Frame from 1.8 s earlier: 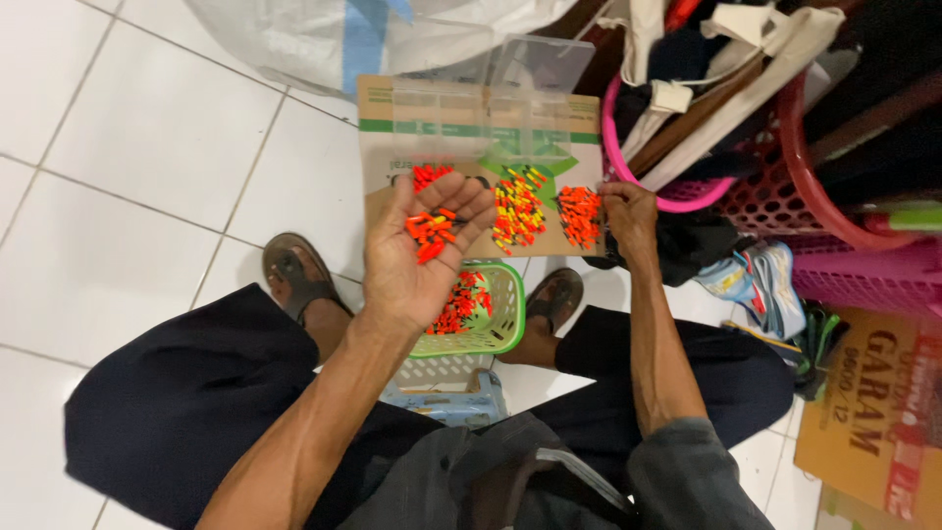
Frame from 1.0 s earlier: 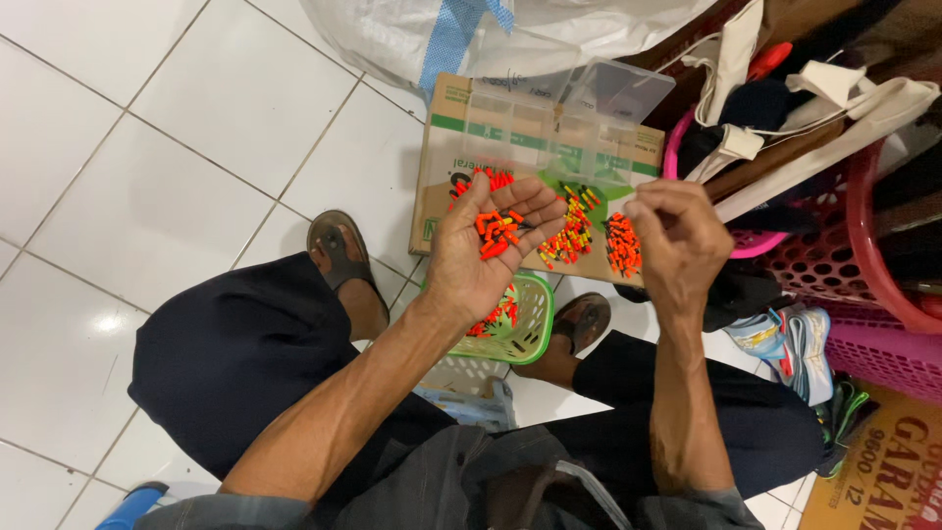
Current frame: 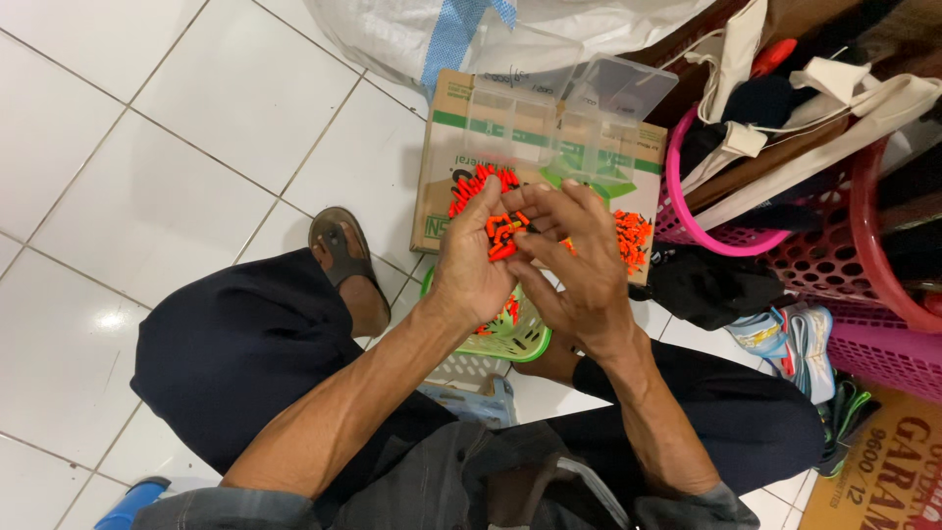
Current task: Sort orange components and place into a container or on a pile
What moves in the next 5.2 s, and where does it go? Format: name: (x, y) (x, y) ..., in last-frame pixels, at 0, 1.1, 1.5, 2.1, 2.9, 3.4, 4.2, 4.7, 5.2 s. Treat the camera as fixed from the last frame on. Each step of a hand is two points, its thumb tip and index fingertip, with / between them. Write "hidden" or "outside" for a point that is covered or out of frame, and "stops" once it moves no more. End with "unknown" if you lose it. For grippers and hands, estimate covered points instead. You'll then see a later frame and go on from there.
handful of orange and black components: (505, 230) (506, 235) (485, 206) (433, 164) (419, 162) (433, 168) (508, 240) (507, 233) (482, 206)
large red-orange component: (502, 252) (504, 267) (588, 223) (563, 192) hidden hidden (470, 159) stops
yellow-banded orange component: hidden hidden hidden (446, 161) (428, 152) (443, 158) (504, 202) (538, 227) (617, 179)
left hand: (488, 178)/(545, 185) (486, 186)/(528, 198) (461, 156)/(519, 159) (398, 110)/(462, 106) (378, 110)/(448, 101) (399, 115)/(465, 110) (498, 194)/(547, 200) (488, 183)/(539, 191) (461, 158)/(515, 158)
right hand: (505, 256)/(517, 238) (501, 272)/(504, 257) (587, 235)/(593, 221) (562, 204)/(570, 198) (481, 178)/(479, 174) (511, 194)/(506, 184) (509, 243)/(514, 224) (548, 231)/(548, 216) (637, 193)/(636, 177)

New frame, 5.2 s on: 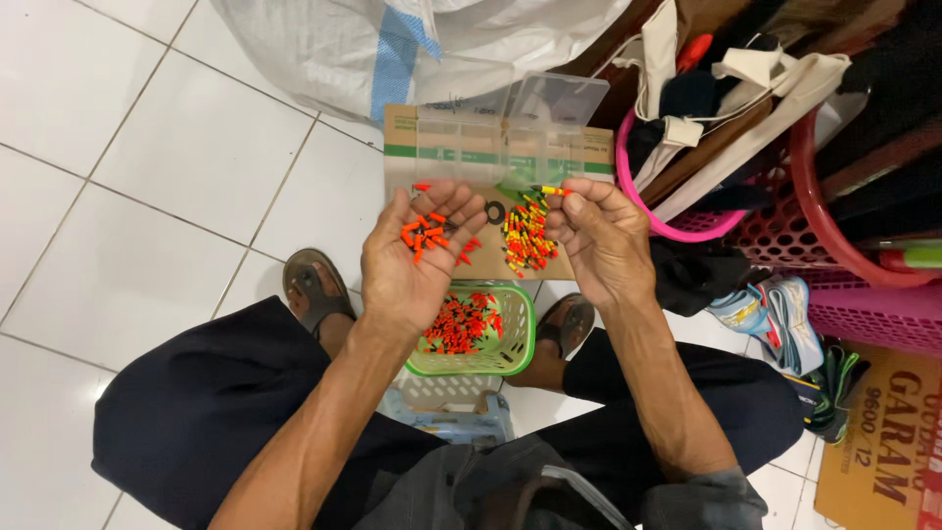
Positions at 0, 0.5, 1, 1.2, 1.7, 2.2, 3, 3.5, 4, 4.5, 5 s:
handful of orange and black components: (424, 234) (419, 225) (420, 224) (419, 224) (417, 227) (423, 230) (449, 251) (461, 272) (457, 257) (445, 254) (449, 249)
yellow-banded orange component: (551, 190) (573, 181) (561, 199) (556, 211) (548, 218) hidden hidden hidden hidden hidden hidden
left hand: (396, 192)/(448, 184) (390, 182)/(441, 176) (390, 181)/(441, 176) (388, 181)/(441, 176) (387, 182)/(440, 177) (394, 186)/(446, 182) (422, 207)/(476, 208) (449, 215)/(485, 223) (427, 210)/(484, 215) (415, 213)/(473, 204) (407, 211)/(470, 200)
right hand: (570, 201)/(568, 186) (589, 189)/(583, 176) (570, 207)/(575, 199) (557, 217)/(560, 206) (546, 219)/(548, 209) (551, 211)/(558, 205) (482, 248)/(482, 235) (463, 259)/(456, 242) (477, 262)/(481, 239) (454, 265)/(465, 255) (462, 265)/(469, 255)

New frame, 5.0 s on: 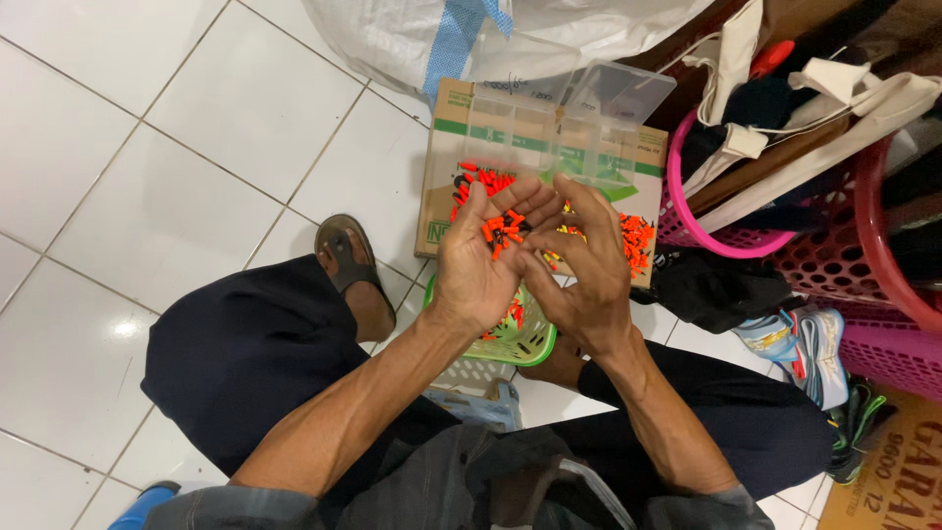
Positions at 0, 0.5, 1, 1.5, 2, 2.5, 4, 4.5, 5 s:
small orange component with black tip: hidden hidden hidden (554, 233) (571, 221) hidden hidden hidden hidden
right hand: (518, 247)/(528, 237) (490, 264)/(517, 245) (507, 248)/(522, 248) (553, 242)/(550, 245) (573, 226)/(556, 220) (660, 228)/(657, 228) (667, 254)/(657, 247) stops

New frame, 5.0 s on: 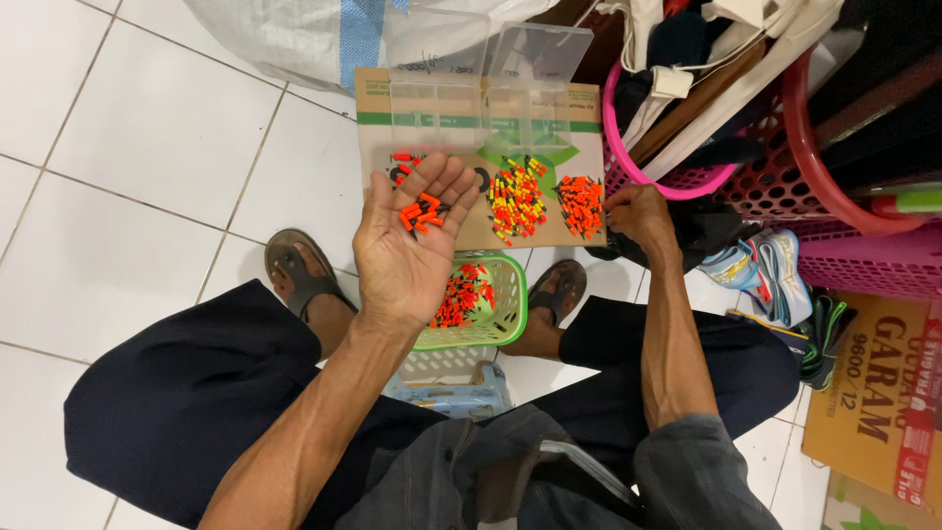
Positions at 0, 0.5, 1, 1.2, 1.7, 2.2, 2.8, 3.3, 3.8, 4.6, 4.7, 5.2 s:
handful of orange and black components: (422, 213) (418, 217) (411, 217) (416, 220) (455, 250) (489, 276) (487, 295) hidden hidden hidden hidden hidden
left hand: (373, 178)/(438, 158) (369, 180)/(433, 159) (359, 182)/(425, 160) (364, 183)/(430, 163) (458, 251)/(492, 204) (475, 260)/(502, 208) (476, 281)/(478, 243) (409, 309)/(398, 312) (402, 305)/(387, 302) (404, 309)/(386, 308) stops
right hand: (613, 214)/(605, 205) (616, 209)/(607, 200) (593, 188)/(594, 174) (544, 195)/(532, 184) (500, 217)/(465, 228) (492, 237)/(470, 238) (473, 270)/(473, 279) (486, 298)/(483, 306) (473, 304)/(477, 305) (479, 309)/(481, 304) (478, 303)/(476, 298) (433, 312)/(425, 292)

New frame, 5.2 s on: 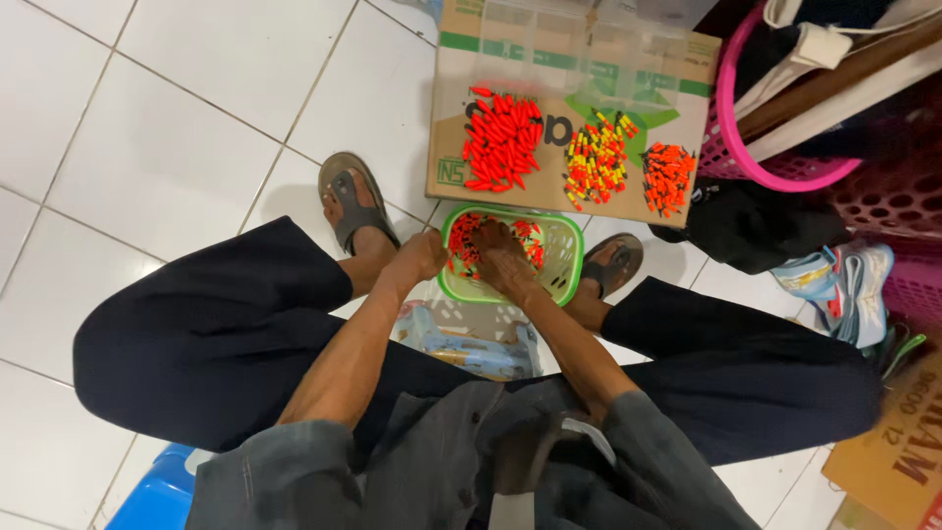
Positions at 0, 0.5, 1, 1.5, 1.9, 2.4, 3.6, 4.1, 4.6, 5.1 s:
left hand: (449, 252)/(438, 251) (449, 248)/(438, 248) (448, 250)/(436, 246) (450, 250)/(436, 246) (449, 251)/(435, 247) (452, 250)/(439, 248) (458, 236)/(437, 239) (469, 226)/(470, 239) (491, 221)/(496, 231) (505, 225)/(515, 230)
right hand: (480, 261)/(475, 238) (478, 256)/(452, 235) (473, 250)/(447, 233) (470, 249)/(449, 240) (471, 254)/(447, 241) (471, 257)/(449, 243) (468, 249)/(466, 245) (473, 237)/(470, 234) (492, 257)/(485, 251) (501, 256)/(497, 246)

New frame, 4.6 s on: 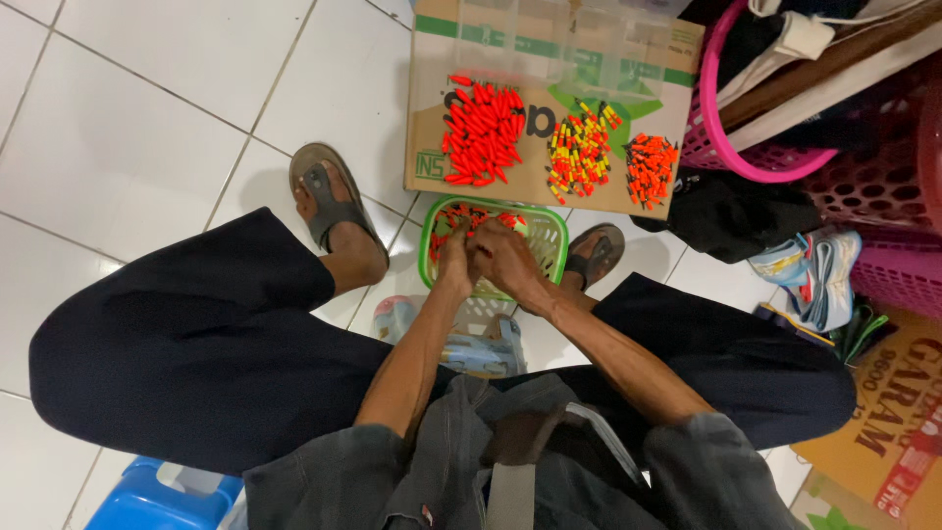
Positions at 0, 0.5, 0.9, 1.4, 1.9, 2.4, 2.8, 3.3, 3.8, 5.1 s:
handful of mixed orange and yellow components: hidden (498, 247) (488, 252) (485, 252) (483, 252) (483, 252) (485, 250) (509, 251) (526, 232) (505, 150)
left hand: (474, 217)/(479, 225) (489, 221)/(499, 225) (482, 221)/(493, 222) (479, 221)/(491, 229) (479, 222)/(494, 225) (476, 225)/(491, 227) (474, 224)/(491, 227) (508, 215)/(519, 223) (532, 182)/(547, 198) (489, 76)/(537, 96)
right hand: (476, 254)/(469, 249) (485, 254)/(481, 244) (492, 264)/(478, 239) (511, 256)/(497, 234) (511, 252)/(505, 234) (511, 248)/(503, 232) (507, 257)/(503, 233) (513, 254)/(514, 229) (552, 240)/(545, 230) (686, 101)/(693, 77)

